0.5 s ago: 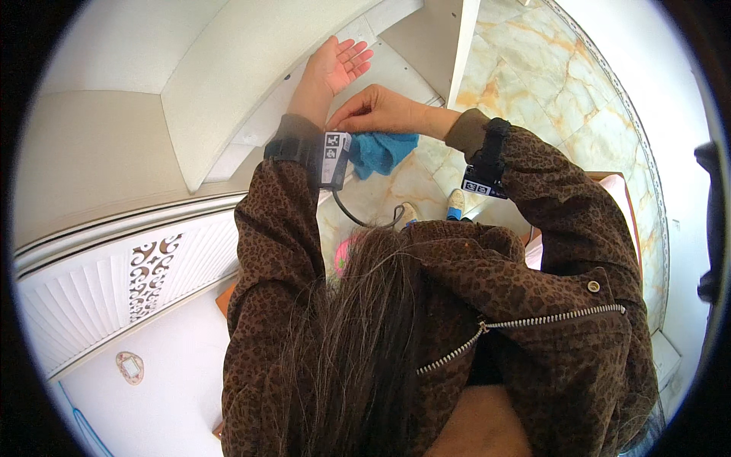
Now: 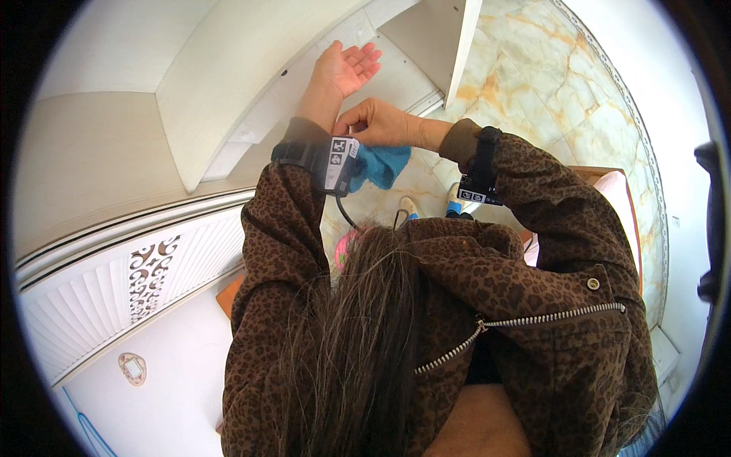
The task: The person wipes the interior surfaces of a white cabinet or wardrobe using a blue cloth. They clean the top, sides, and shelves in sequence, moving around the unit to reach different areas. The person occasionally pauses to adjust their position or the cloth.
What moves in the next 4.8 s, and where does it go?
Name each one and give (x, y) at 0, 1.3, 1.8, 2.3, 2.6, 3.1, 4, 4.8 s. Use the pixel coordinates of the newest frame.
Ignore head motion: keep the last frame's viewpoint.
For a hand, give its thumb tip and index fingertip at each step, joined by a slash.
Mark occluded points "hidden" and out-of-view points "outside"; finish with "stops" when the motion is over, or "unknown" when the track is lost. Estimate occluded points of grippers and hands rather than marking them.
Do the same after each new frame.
blue cloth: (382, 163) (393, 140) (385, 143) (383, 144) (382, 147) (384, 146) (362, 74) (354, 149)
left hand: (334, 42)/(354, 47) (316, 61)/(347, 60) (312, 59)/(346, 55) (309, 60)/(345, 53) unknown
right hand: (340, 146)/(333, 147) (380, 114)/(343, 97) (370, 116)/(334, 96) (367, 123)/(331, 94) (367, 123)/(331, 96) (369, 125)/(333, 100) (350, 48)/(339, 50) (303, 130)/(312, 150)

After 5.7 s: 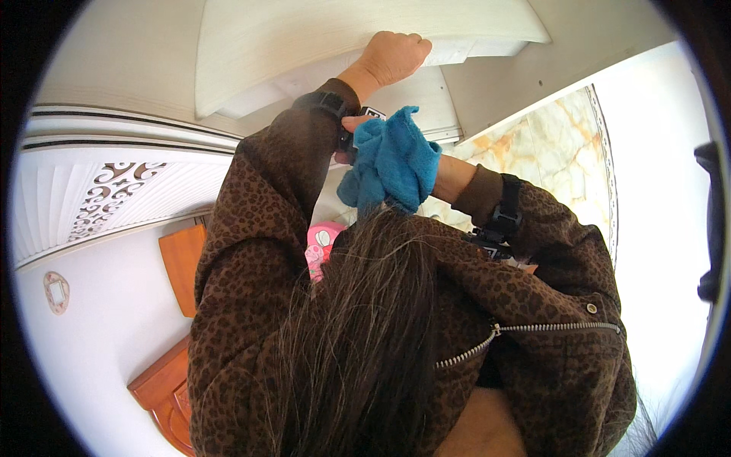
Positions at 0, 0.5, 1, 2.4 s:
blue cloth: (392, 160) (383, 155) (374, 162) (357, 158)
left hand: (417, 52)/(416, 49) (399, 66)/(397, 64) (430, 20)/(432, 24) outside
right hand: (371, 128)/(338, 120) (370, 121)/(342, 110) (350, 100)/(335, 137) (338, 103)/(324, 133)

